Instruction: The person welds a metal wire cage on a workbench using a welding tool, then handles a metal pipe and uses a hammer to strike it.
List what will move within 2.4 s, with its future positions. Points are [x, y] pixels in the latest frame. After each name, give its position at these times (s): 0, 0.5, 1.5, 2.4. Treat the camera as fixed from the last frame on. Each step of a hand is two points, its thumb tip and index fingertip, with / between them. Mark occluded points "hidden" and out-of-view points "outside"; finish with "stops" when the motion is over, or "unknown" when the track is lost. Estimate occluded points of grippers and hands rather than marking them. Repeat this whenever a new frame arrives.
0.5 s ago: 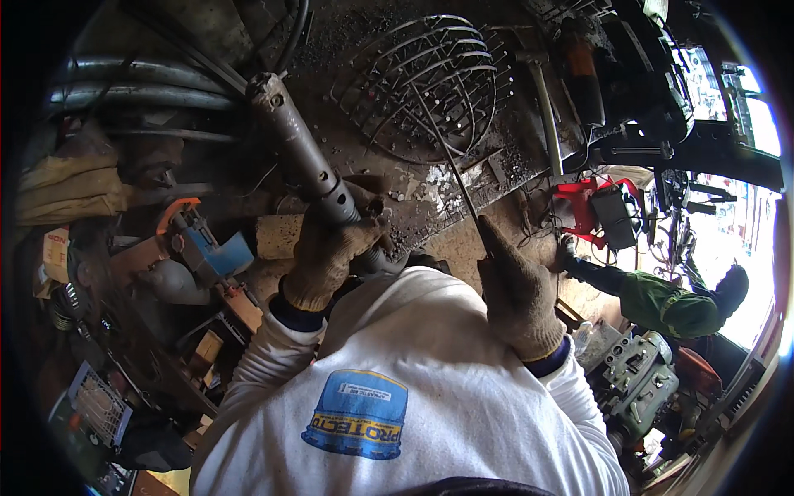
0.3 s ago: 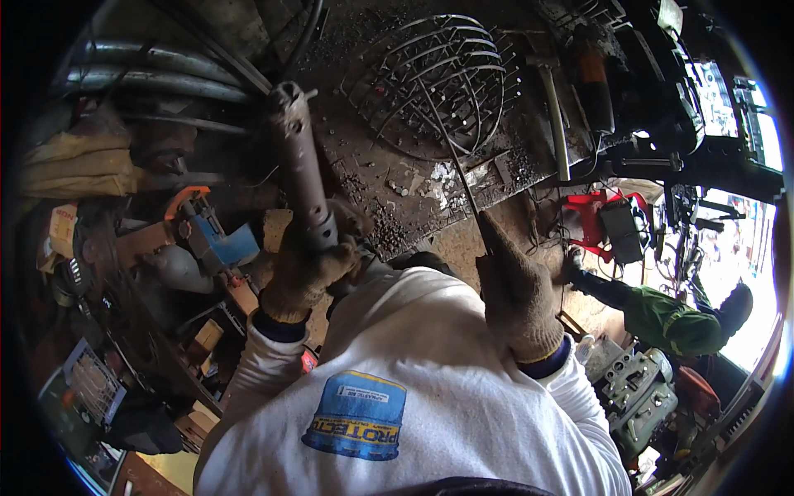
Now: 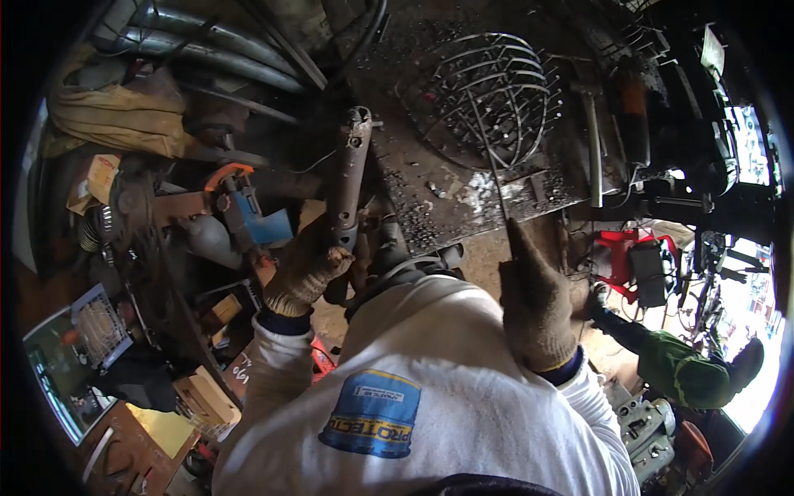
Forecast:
rusty metal pipe with holes: [350, 182] [353, 142] [365, 166] [615, 296]
thin metal rod: [491, 167] [497, 178] [489, 136] hidden
left hand: [349, 254]/[358, 221] [344, 205]/[357, 189] [351, 237]/[353, 215] [508, 333]/[537, 304]
right hand: [510, 270]/[514, 228] [511, 283]/[515, 241] [494, 161]/[528, 134] [584, 319]/[592, 283]

